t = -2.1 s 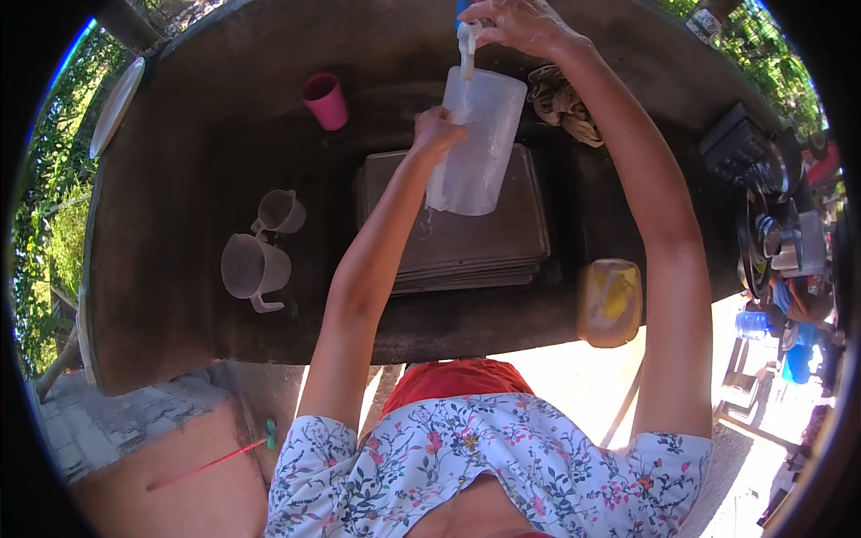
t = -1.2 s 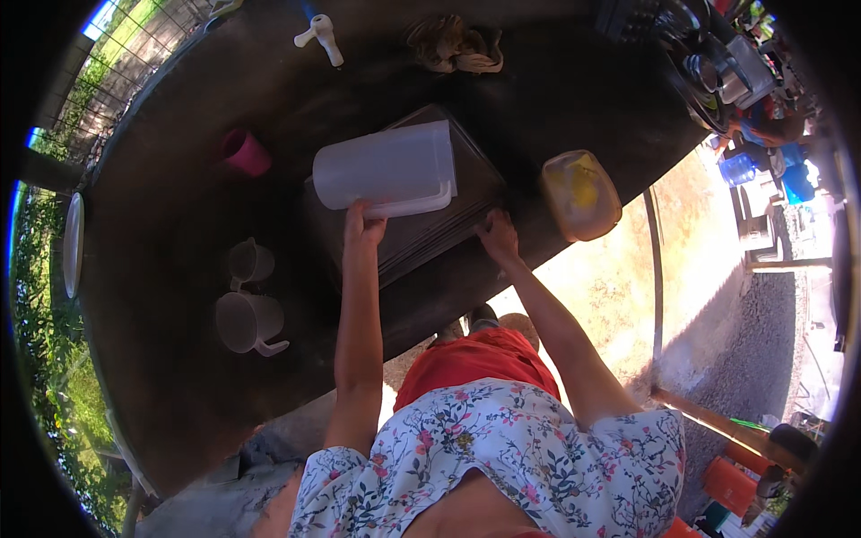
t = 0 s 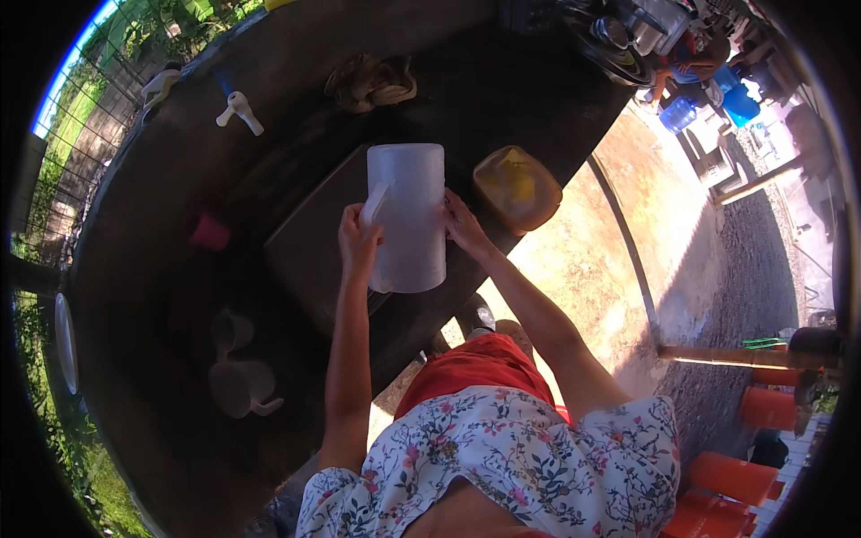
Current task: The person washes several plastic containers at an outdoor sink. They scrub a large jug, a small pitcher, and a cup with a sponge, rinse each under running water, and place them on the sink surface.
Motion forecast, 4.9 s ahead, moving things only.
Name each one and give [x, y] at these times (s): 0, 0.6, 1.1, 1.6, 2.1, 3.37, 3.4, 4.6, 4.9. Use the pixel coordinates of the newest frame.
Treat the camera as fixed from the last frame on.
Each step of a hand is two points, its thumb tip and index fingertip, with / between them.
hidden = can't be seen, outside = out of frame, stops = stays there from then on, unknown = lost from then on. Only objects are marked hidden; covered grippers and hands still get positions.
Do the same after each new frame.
large translucent plastic jug: [406, 218] [457, 199] [504, 200] [496, 210] [437, 257] [452, 238] [448, 237] [435, 240] [437, 241]
yellow and green sponge: [519, 182] [520, 185] [503, 194] [480, 207] [449, 225] [394, 261] [404, 252] [408, 255] [421, 250]
left hand: [379, 224]/[370, 212] [425, 219]/[415, 210] [490, 218]/[477, 197] [488, 209]/[480, 189] [443, 233]/[428, 220] [426, 263]/[420, 245] [427, 264]/[420, 246] [429, 277]/[426, 254] [427, 279]/[413, 245]
right hand: [438, 211]/[436, 200] [502, 182]/[508, 165] [499, 133]/[489, 132] [496, 145]/[488, 137] [447, 235]/[429, 208] [405, 264]/[395, 249] [410, 264]/[401, 248] [417, 254]/[412, 249] [430, 260]/[421, 253]

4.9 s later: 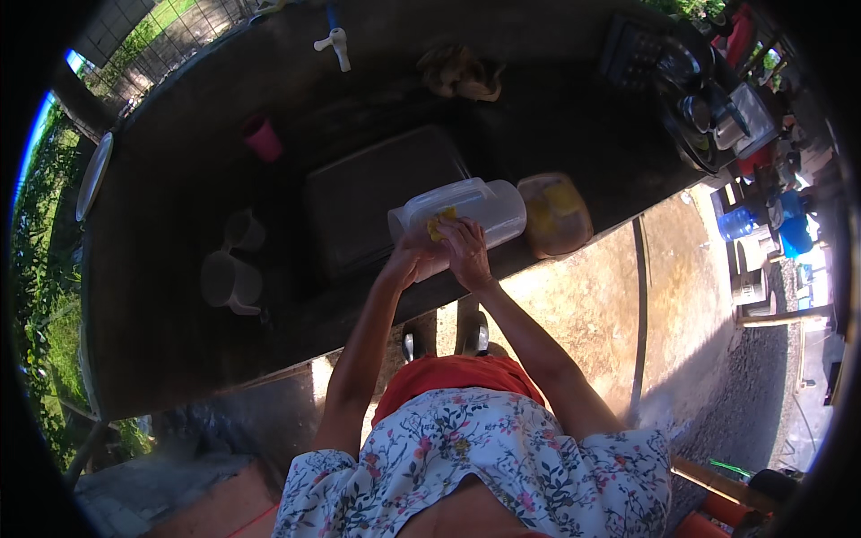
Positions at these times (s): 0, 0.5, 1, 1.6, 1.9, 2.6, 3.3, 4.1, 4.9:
large translucent plastic jug: [460, 225] [454, 226] [452, 234] [465, 240] [448, 254] [438, 238] [440, 245] [436, 209] [432, 236]
yellow and green sponge: [443, 223] [448, 193] [497, 235] [401, 241] [481, 225] [406, 205] [487, 214] [470, 201] [403, 229]
left hand: [437, 254]/[438, 221] [440, 260]/[441, 243] [427, 267]/[434, 264] [423, 281]/[427, 275] [411, 283]/[420, 272] [427, 283]/[437, 263] [413, 277]/[422, 251] [392, 251]/[409, 221] [426, 303]/[429, 281]
right hand: [447, 239]/[442, 228] [443, 202]/[439, 192] [490, 240]/[488, 224] [418, 249]/[407, 226] [477, 228]/[476, 217] [409, 209]/[406, 202] [478, 216]/[480, 204] [464, 214]/[483, 194] [403, 232]/[403, 229]

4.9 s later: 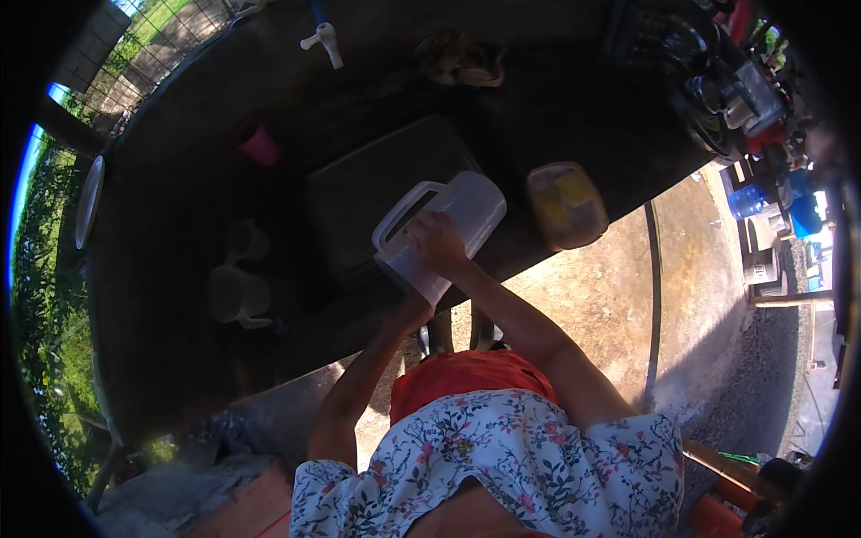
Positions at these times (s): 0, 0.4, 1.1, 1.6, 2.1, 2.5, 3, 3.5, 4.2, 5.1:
large translucent plastic jug: [443, 233] [451, 242] [473, 184] [480, 178] [491, 161] [517, 144] [517, 147] [499, 171] [520, 154] [559, 221]
yellow and green sponge: [413, 231] [432, 224] [570, 214] [547, 216] [560, 208] [557, 160] [559, 154] [560, 174] [563, 171] [609, 288]
left hand: [440, 302]/[442, 279] [408, 250]/[403, 226] [430, 212]/[428, 186] [439, 201]/[432, 183] [457, 184]/[447, 171] [501, 167]/[487, 158] [503, 182]/[490, 170] [476, 196]/[469, 181] [510, 202]/[498, 189] [501, 202]/[510, 222]
right hand: [413, 235]/[412, 231] [430, 237]/[430, 232] [574, 208]/[573, 198] [550, 191]/[546, 176] [568, 195]/[571, 179] [575, 160]/[551, 152] [589, 144]/[556, 137] [561, 189]/[555, 172] [561, 176]/[559, 157] [565, 241]/[563, 225]

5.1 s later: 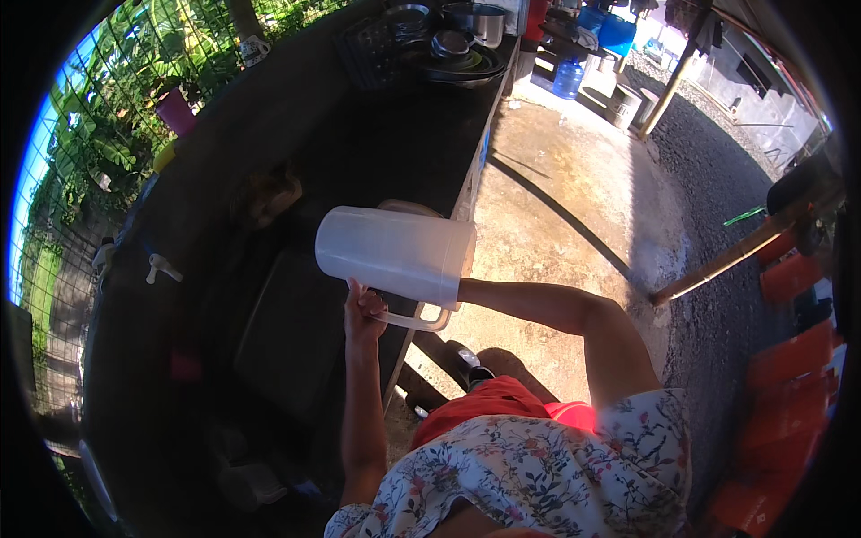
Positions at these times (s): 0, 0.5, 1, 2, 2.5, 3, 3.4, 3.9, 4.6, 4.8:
large translucent plastic jug: [394, 256] [481, 249] [595, 253] [659, 253] [638, 247] [539, 233] [431, 232] [365, 236] [345, 200] [343, 193]
yellow and green sponge: [466, 263] [523, 285] [616, 239] [600, 226] [577, 222] [533, 233] [487, 245] [415, 265] [398, 214] [416, 228]
left hand: [345, 282]/[361, 289] [421, 256]/[434, 265] [540, 254]/[548, 260] [608, 249]/[609, 257] [585, 247]/[591, 256] [486, 255]/[493, 257] [382, 268]/[391, 272] [315, 267]/[325, 266] [309, 224]/[307, 221] [323, 208]/[304, 210]
right hand: [401, 267]/[393, 256] [511, 286]/[506, 279] [629, 242]/[613, 232] [604, 229]/[596, 219] [587, 218]/[579, 207] [529, 243]/[514, 228] [440, 268]/[420, 252] [393, 272]/[377, 261] [417, 187]/[392, 191] [415, 210]/[406, 205]

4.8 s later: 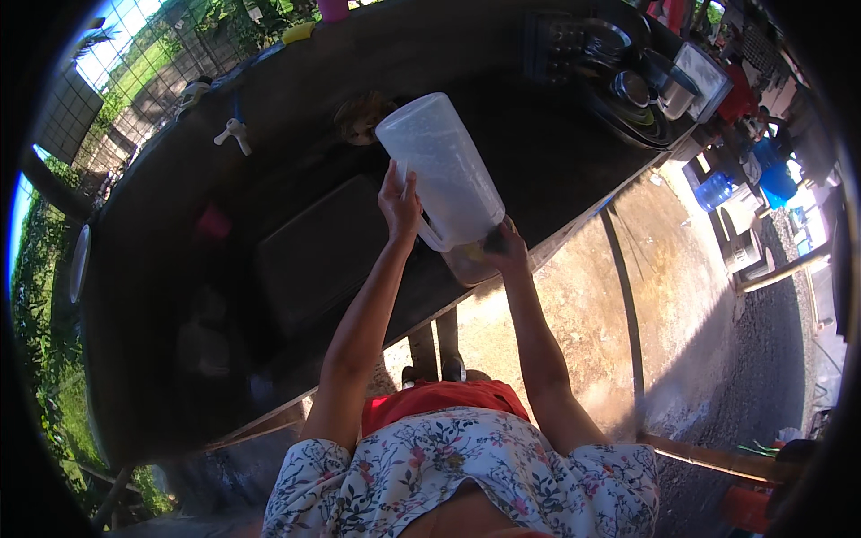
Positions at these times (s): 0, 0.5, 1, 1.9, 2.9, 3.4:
large translucent plastic jug: [441, 171] [346, 211] [215, 361] [190, 365] stops
small clear plastic pitcher: [204, 350] [204, 350] [204, 350] [277, 285] [445, 235] [449, 211]
yellow and green sponge: [491, 242] [442, 236] [241, 292] [303, 287] [470, 226] [469, 237]
left hand: [414, 172]/[397, 161] [317, 241]/[322, 233] [248, 410]/[254, 397] [236, 393]/[240, 375] [430, 210]/[433, 214] [420, 224]/[439, 221]
right hand: [501, 226]/[496, 215] [447, 220]/[440, 210] [236, 292]/[230, 278] [301, 284]/[298, 268] [458, 232]/[455, 217] [457, 244]/[468, 227]

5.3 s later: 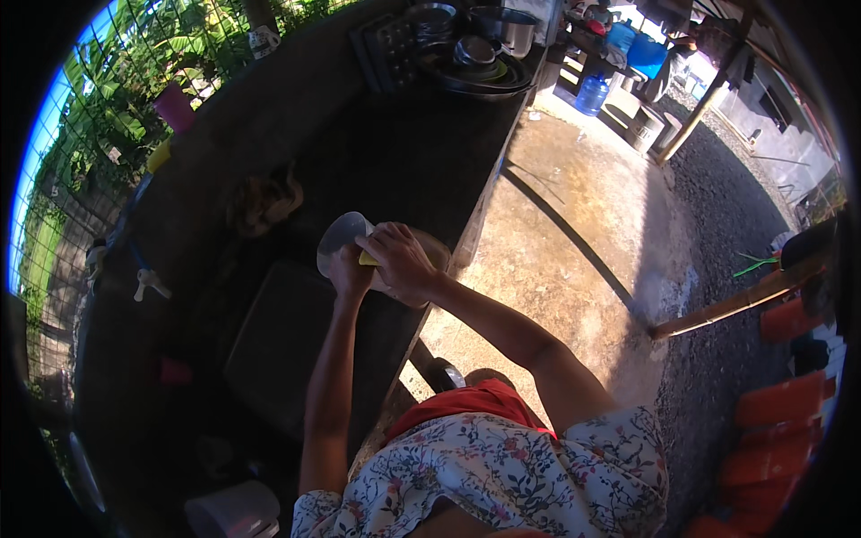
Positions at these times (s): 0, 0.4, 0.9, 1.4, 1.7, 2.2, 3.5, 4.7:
small clear plastic pitcher: [352, 249] [364, 255] [379, 256] [373, 272] [375, 239] [358, 236] [351, 275] [314, 355]
yellow and green sponge: [369, 256] [393, 255] [377, 234] [386, 260] [369, 256] [365, 255] [379, 291] [310, 365]
left hand: [370, 249]/[366, 250] [362, 245]/[362, 248] [365, 247]/[366, 235] [363, 271]/[369, 262] [331, 239]/[341, 235] [340, 247]/[330, 244] [317, 295]/[335, 275] [298, 378]/[279, 351]
right hand: [376, 261]/[362, 239] [396, 259]/[387, 239] [369, 233]/[375, 230] [389, 279]/[374, 264] [389, 272]/[385, 259] [356, 252]/[354, 249] [387, 306]/[378, 290] [302, 359]/[291, 366]

